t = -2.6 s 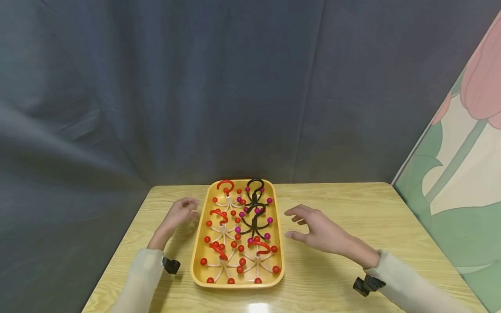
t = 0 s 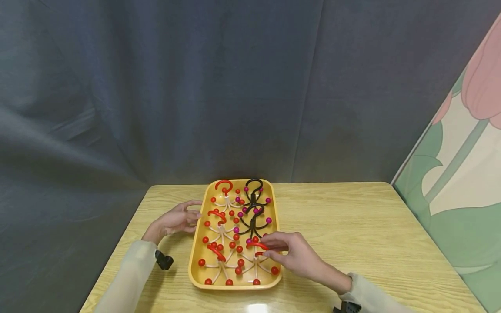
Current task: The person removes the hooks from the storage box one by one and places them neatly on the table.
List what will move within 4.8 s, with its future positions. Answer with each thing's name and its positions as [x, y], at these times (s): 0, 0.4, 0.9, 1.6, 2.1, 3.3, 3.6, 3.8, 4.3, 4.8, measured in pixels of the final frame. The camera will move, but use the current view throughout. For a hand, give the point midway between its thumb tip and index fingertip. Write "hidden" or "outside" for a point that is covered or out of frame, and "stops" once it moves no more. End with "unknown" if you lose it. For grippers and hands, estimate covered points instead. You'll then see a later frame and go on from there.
white multi-prong hook with red top and beads: [256, 260] [256, 260] [257, 260] [256, 260] [254, 258] [273, 225] [281, 216] [286, 210] [294, 200] [299, 198]
right hand: [267, 249] [266, 249] [267, 250] [266, 250] [265, 247] [291, 212] [300, 202] [306, 196] [312, 186] [314, 182]

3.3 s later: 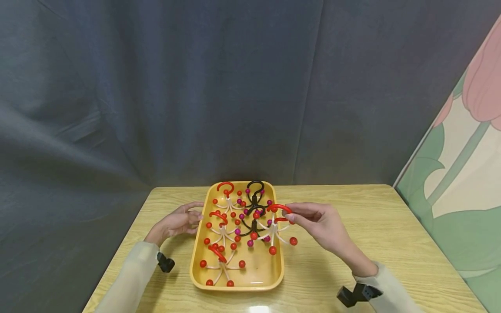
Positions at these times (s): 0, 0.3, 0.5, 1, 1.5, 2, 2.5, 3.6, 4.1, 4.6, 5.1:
white multi-prong hook with red top and beads: [274, 227] [282, 218] [287, 211] [295, 202] [300, 200] stops
right hand: [292, 214] [301, 204] [306, 197] [313, 188] [315, 184] [313, 183] [313, 183] [317, 178] [308, 181] [287, 196] [266, 210]

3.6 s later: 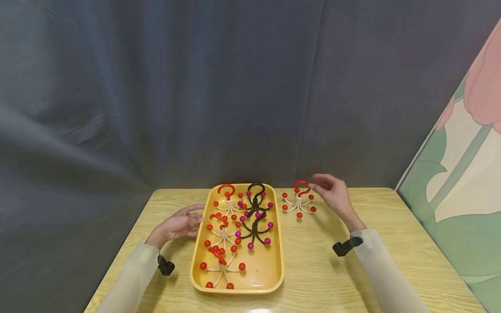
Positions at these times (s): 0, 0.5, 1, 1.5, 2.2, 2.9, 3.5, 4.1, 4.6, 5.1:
right hand: [317, 181] [309, 184] [287, 198] [266, 213] [239, 242] [224, 250] [221, 260] [225, 255] [224, 254] [224, 251]

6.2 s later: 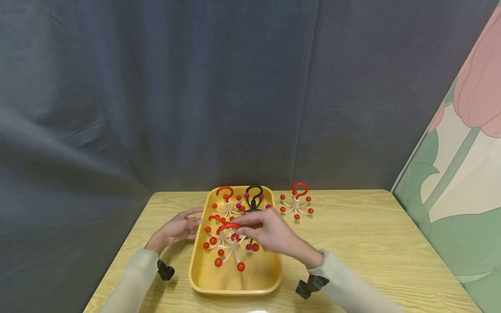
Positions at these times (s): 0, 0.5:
white multi-prong hook with red top and beads: [233, 244] [257, 221]
right hand: [240, 229] [271, 205]

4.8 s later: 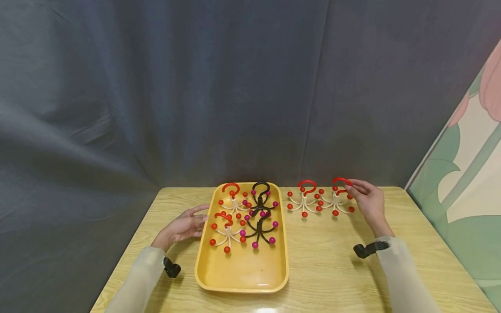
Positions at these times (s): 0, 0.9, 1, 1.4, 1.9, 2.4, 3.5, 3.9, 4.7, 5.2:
right hand: [353, 184] [354, 183] [354, 183] [355, 182] [345, 183] [320, 195] [280, 217] [276, 218] [271, 211] [270, 210]

